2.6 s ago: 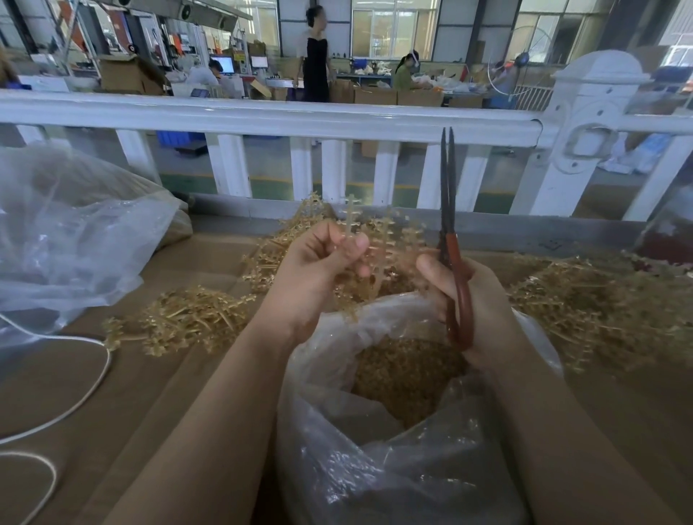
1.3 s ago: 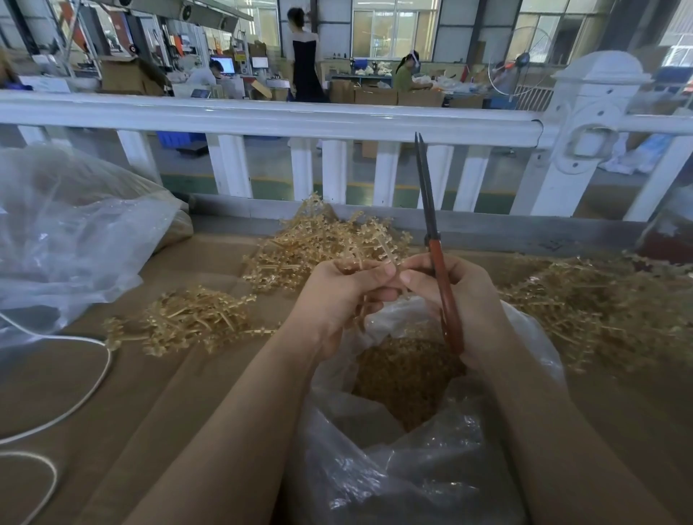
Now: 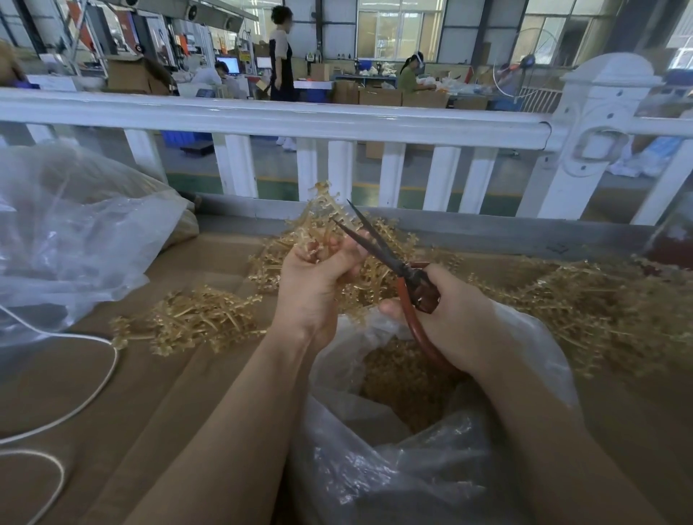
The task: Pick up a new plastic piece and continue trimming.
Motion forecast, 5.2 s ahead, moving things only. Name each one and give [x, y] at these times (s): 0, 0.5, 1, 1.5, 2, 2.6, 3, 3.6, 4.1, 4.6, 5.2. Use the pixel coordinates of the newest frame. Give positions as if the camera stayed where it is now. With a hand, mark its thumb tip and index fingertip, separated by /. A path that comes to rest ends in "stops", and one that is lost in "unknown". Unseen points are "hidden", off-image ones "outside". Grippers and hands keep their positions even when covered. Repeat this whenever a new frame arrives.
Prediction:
golden branched plastic sprig: [325, 225] [325, 224] [328, 224] [329, 223] [333, 227] [343, 235] [349, 240] [353, 244] [356, 246] [356, 248] [354, 253]
left hand: [368, 250]/[351, 247] [366, 249]/[346, 243] [367, 256]/[349, 252] [369, 256]/[352, 251] [374, 260]/[351, 252] [378, 265]/[369, 246] [377, 259]/[374, 248] [370, 249]/[373, 243] [377, 252]/[377, 243] [374, 254]/[373, 248] [360, 249]/[362, 249]
right hand: [378, 304]/[403, 288] [379, 303]/[408, 289] [383, 304]/[415, 286] [385, 304]/[412, 289] [385, 302]/[413, 287] [385, 303]/[408, 290] [386, 300]/[412, 294] [386, 301]/[411, 297] [380, 302]/[411, 298] [378, 303]/[411, 302] [386, 305]/[405, 302]

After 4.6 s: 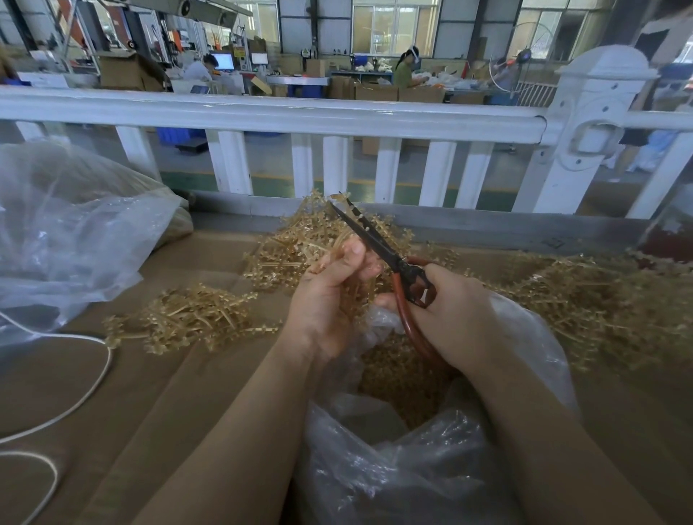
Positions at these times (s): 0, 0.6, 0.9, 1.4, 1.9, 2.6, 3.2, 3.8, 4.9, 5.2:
red-handled scissors: [402, 268] [400, 272] [411, 250] [437, 240] [411, 252] [399, 273] [399, 272] [399, 273] [400, 271] [404, 268]
golden branched plastic sprig: [351, 244] [349, 249] [354, 245] [370, 258] [366, 270] [350, 265] [349, 265] [348, 265] [351, 259] [353, 259]
left hand: [369, 249]/[368, 243] [355, 245]/[357, 245] [376, 255]/[385, 248] [331, 224]/[358, 234] [374, 259]/[375, 265] [346, 250]/[357, 248] [348, 255]/[356, 250] [355, 258]/[363, 257] [345, 240]/[364, 250] [339, 235]/[353, 246]
right hand: [374, 300]/[408, 298] [381, 300]/[401, 298] [383, 272]/[399, 283] [407, 269]/[411, 287] [382, 280]/[394, 284] [378, 302]/[405, 277] [376, 300]/[405, 280] [377, 299]/[407, 280] [375, 297]/[404, 288] [382, 298]/[411, 284]

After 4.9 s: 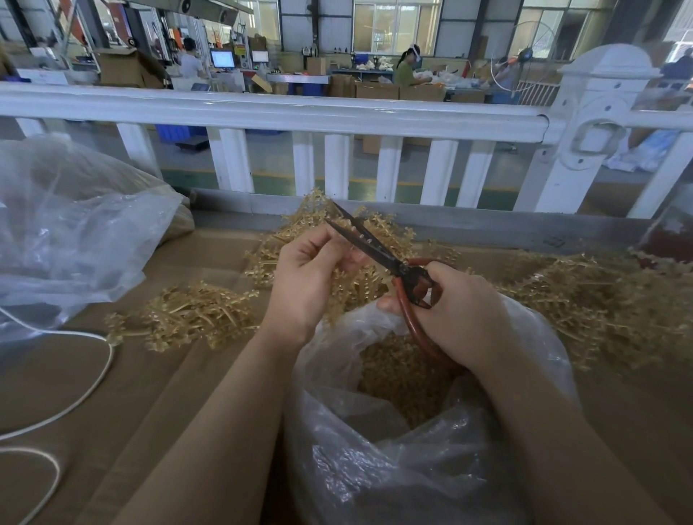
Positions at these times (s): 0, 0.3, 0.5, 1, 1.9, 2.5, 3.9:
red-handled scissors: [402, 270] [406, 267] [403, 270] [403, 269] [403, 271] [403, 268] [451, 234]
golden branched plastic sprig: [353, 258] [355, 258] [355, 260] [359, 260] [362, 260] [364, 260] [365, 228]
left hand: [346, 239]/[366, 249] [341, 234]/[355, 244] [347, 239]/[359, 247] [354, 246]/[367, 255] [359, 251]/[377, 257] [365, 253]/[379, 264] [369, 247]/[371, 253]
right hand: [377, 296]/[405, 287] [384, 296]/[413, 283] [380, 297]/[411, 280] [379, 298]/[409, 279] [382, 297]/[408, 289] [381, 297]/[404, 287] [422, 251]/[412, 267]

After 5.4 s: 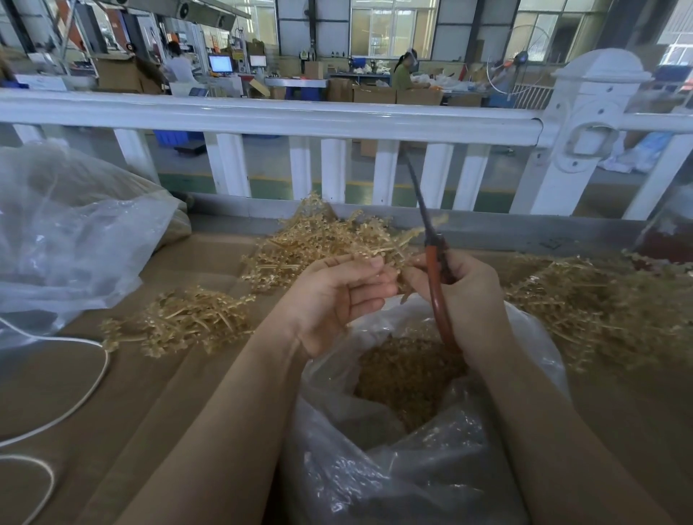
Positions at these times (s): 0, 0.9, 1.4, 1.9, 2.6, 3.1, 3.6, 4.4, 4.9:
red-handled scissors: [432, 245] [405, 267] [403, 272] [402, 271] [401, 272] [403, 272] [401, 271] [414, 254] [406, 258]
golden branched plastic sprig: [395, 248] [359, 247] [355, 249] [356, 247] [352, 242] [354, 242] [357, 240] [368, 258] [378, 245]
left hand: [385, 265]/[389, 270] [356, 244]/[351, 240] [357, 252]/[348, 243] [357, 251]/[355, 244] [358, 255]/[361, 247] [365, 255]/[366, 252] [363, 263]/[363, 253] [391, 280]/[388, 274] [377, 263]/[378, 264]
right hand: [401, 271]/[408, 265] [378, 297]/[409, 277] [377, 299]/[406, 280] [379, 294]/[414, 285] [383, 295]/[412, 289] [378, 297]/[412, 292] [382, 292]/[416, 292] [387, 280]/[395, 281] [382, 281]/[396, 284]

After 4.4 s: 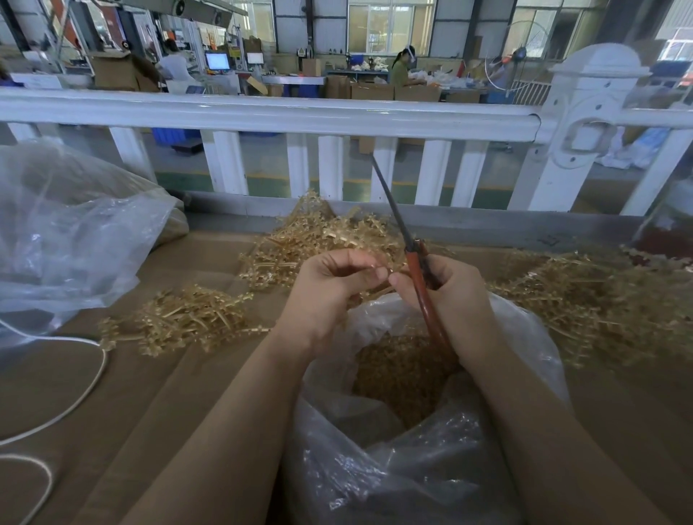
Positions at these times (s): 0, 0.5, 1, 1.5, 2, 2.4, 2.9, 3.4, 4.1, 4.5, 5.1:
red-handled scissors: [413, 250] [404, 255] [402, 264] [398, 266] [399, 265] [408, 249] [403, 254] [397, 268] stops
golden branched plastic sprig: [366, 254] [376, 242] [366, 242] [363, 238] [369, 235] [379, 249] [385, 244] [371, 248] [371, 243] [359, 250] [365, 250]
left hand: [390, 277]/[386, 271] [375, 260]/[376, 261] [352, 248]/[353, 254] [354, 247]/[364, 246] [355, 249]/[361, 247] [386, 277]/[387, 276] [371, 256]/[373, 264] [357, 253]/[364, 255] [362, 254]/[362, 256] [345, 248]/[359, 249] [354, 253]/[361, 256]
right hand: [385, 277]/[393, 278] [380, 278]/[394, 281] [374, 290]/[410, 272] [382, 285]/[421, 285] [379, 291]/[414, 292] [379, 278]/[392, 279] [371, 282]/[392, 272] [369, 297]/[402, 279] [372, 295]/[408, 290] [375, 297]/[405, 285] [376, 294]/[405, 277]

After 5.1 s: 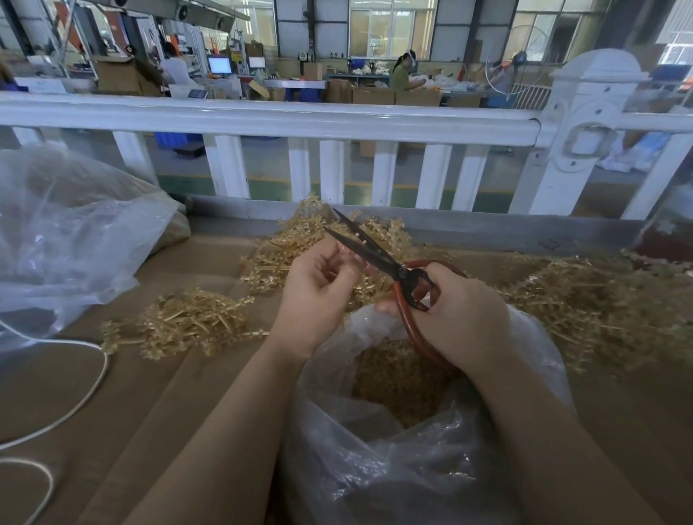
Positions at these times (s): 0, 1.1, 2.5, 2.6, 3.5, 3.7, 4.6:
red-handled scissors: [402, 275] [401, 275] [453, 237] [459, 238] [422, 244] [422, 243] [403, 275]
golden branched plastic sprig: [366, 254] [366, 256] [372, 247] [379, 250] [375, 260] [372, 261] [340, 245]
left hand: [355, 257]/[362, 260] [353, 262]/[365, 261] [330, 252]/[337, 251] [331, 256]/[338, 253] [391, 283]/[384, 267] [393, 292]/[396, 285] [357, 262]/[351, 257]
right hand: [377, 298]/[406, 281] [374, 302]/[409, 295] [427, 248]/[433, 278] [428, 246]/[432, 282] [386, 279]/[395, 270] [391, 279]/[397, 270] [379, 300]/[410, 288]

